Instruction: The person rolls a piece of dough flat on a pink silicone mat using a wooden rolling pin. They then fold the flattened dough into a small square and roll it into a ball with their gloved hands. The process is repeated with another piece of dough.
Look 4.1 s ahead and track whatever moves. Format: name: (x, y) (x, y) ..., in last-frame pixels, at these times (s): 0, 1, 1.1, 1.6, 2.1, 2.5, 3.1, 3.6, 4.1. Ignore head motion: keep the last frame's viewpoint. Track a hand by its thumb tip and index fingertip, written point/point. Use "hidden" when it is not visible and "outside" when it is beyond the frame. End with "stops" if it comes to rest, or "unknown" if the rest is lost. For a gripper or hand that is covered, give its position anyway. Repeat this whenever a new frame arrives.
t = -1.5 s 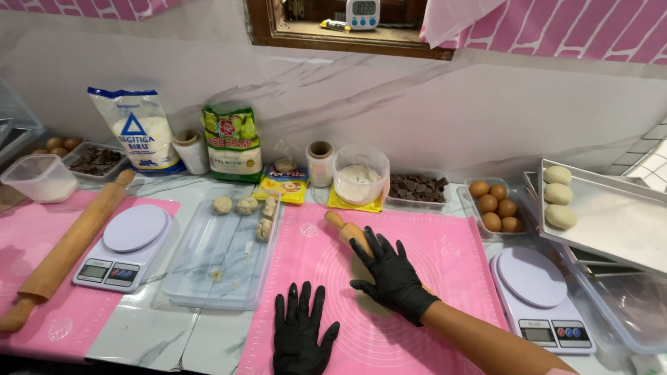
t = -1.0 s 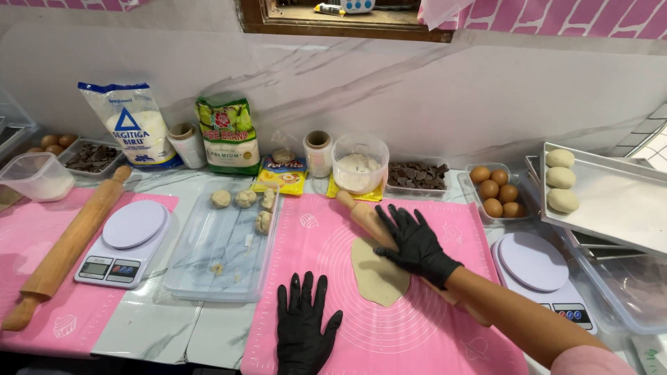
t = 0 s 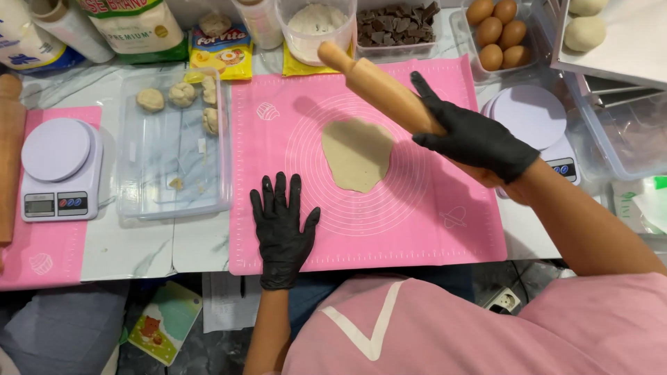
wooden rolling pin: (419, 119) (468, 134) (470, 133) (479, 130) stops
left hand: (318, 209)/(297, 176) (390, 213)/(378, 163) (391, 192)/(379, 146) (383, 158)/(376, 118) (379, 157)/(374, 117) (373, 143)/(368, 110) (329, 109)/(331, 99) (335, 115)/(333, 103) (340, 130)/(331, 121)
right hand: (407, 143)/(412, 91) (439, 130)/(470, 97) (446, 133)/(467, 92) (438, 10)/(436, 2) (387, 32)/(393, 19) (383, 21)/(388, 11) (363, 153)/(364, 147) (371, 149)/(360, 151) (387, 123)/(379, 112)

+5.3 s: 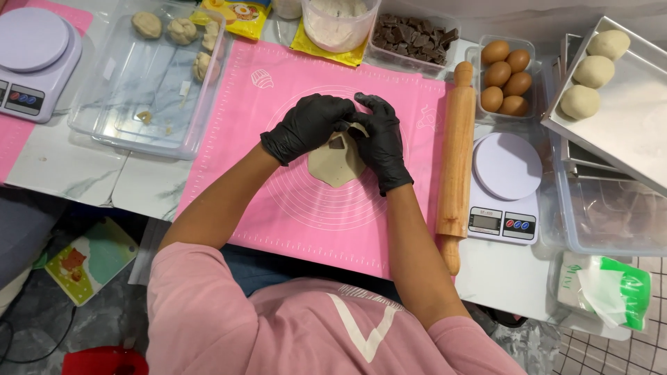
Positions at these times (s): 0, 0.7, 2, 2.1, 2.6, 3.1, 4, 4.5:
left hand: (346, 130)/(345, 118) (353, 166)/(361, 141) (363, 132)/(365, 123) (361, 137)/(358, 130) (344, 182)/(355, 159) (373, 153)/(379, 138) (354, 166)/(355, 164) (342, 202)/(362, 166)
right hand: (350, 130)/(348, 118) (386, 119)/(369, 115) (394, 122)/(379, 108) (393, 121)/(378, 108) (395, 122)/(380, 111) (398, 118)/(388, 105) stops

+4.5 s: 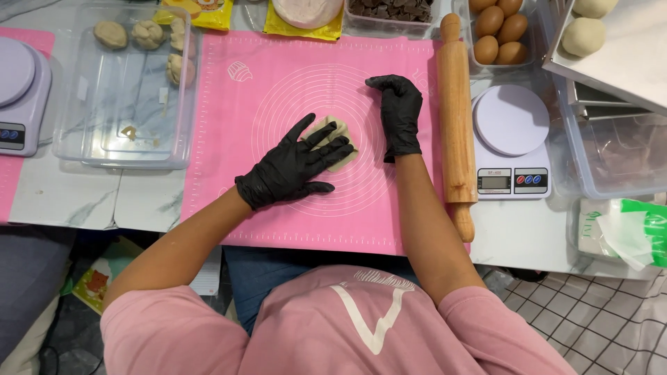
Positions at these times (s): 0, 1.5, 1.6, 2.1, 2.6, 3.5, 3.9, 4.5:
left hand: (338, 189)/(353, 148) (341, 140)/(335, 123) (343, 140)/(335, 122) (312, 160)/(320, 152) (332, 161)/(329, 158) (338, 162)/(329, 161) (337, 141)/(343, 150) (330, 130)/(317, 96)
right hand: (386, 90)/(373, 80) (343, 98)/(337, 92) (342, 97)/(337, 92) (343, 99)/(337, 94) (344, 98)/(337, 95) (342, 97)/(338, 95) (345, 98)/(338, 95) (349, 98)/(339, 93)

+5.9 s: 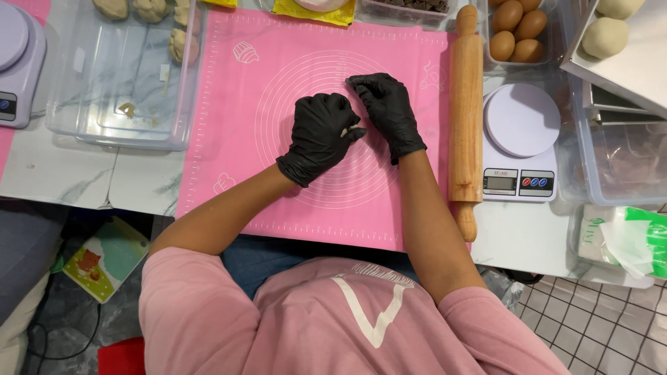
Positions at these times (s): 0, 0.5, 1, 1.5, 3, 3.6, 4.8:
piece of pale dough: (340, 124) (337, 120) (342, 123) (337, 107) (320, 132) (326, 123) (316, 123)
left hand: (362, 130)/(349, 127) (347, 115)/(340, 93) (359, 137)/(346, 113) (352, 115)/(347, 94) (300, 78)/(305, 81) (290, 66)/(297, 67) (290, 69)/(296, 71)
right hand: (354, 87)/(348, 82) (357, 88)/(350, 80) (356, 88)/(348, 83) (355, 89)/(348, 85) (295, 142)/(307, 124) (314, 121)/(314, 112) (308, 135)/(294, 124)

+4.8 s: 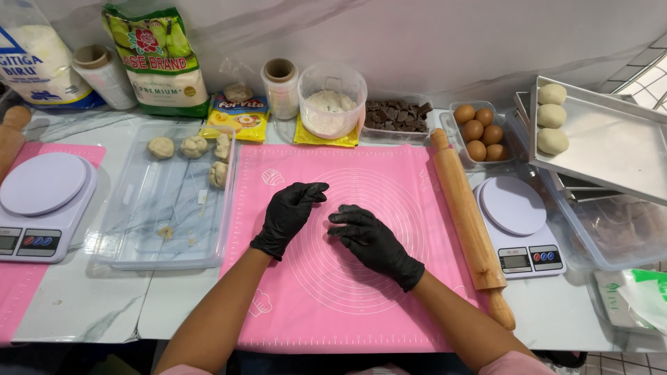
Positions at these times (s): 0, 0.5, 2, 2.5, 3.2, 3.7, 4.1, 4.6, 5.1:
piece of pale dough: (347, 228) (354, 231) (359, 230) (366, 234) (353, 232) (354, 233) (360, 232) (359, 237) (368, 240)
left hand: (320, 187)/(324, 188) (322, 190)/(326, 191) (322, 190)/(324, 192) (323, 191)/(325, 193) (327, 192)/(327, 196) (327, 193)/(338, 176) (339, 219)/(342, 199) (354, 226)/(353, 201) (360, 244)/(364, 225)
right hand: (338, 239)/(326, 231) (334, 239)/(321, 218) (340, 261)/(327, 228) (339, 254)/(325, 228) (343, 257)/(336, 219) (394, 203)/(390, 182) (383, 207)/(378, 183) (363, 221)/(363, 198) (377, 203)/(378, 182)

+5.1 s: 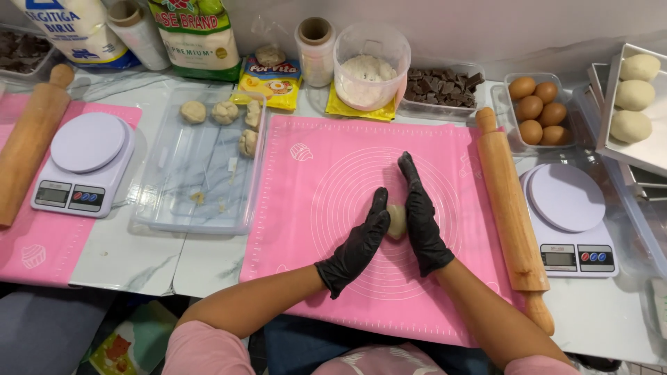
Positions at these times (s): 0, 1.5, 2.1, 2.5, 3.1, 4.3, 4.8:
left hand: (386, 224)/(391, 204) (381, 224)/(378, 191) (331, 167)/(339, 145) (354, 181)/(369, 159) (359, 202)/(387, 183) (363, 219)/(377, 199) (368, 220)/(390, 206)
right hand: (407, 182)/(411, 160) (401, 196)/(399, 167) (379, 234)/(365, 202) (376, 237)/(368, 202) (415, 190)/(421, 165) (398, 211)/(396, 180) (390, 210)/(393, 179)

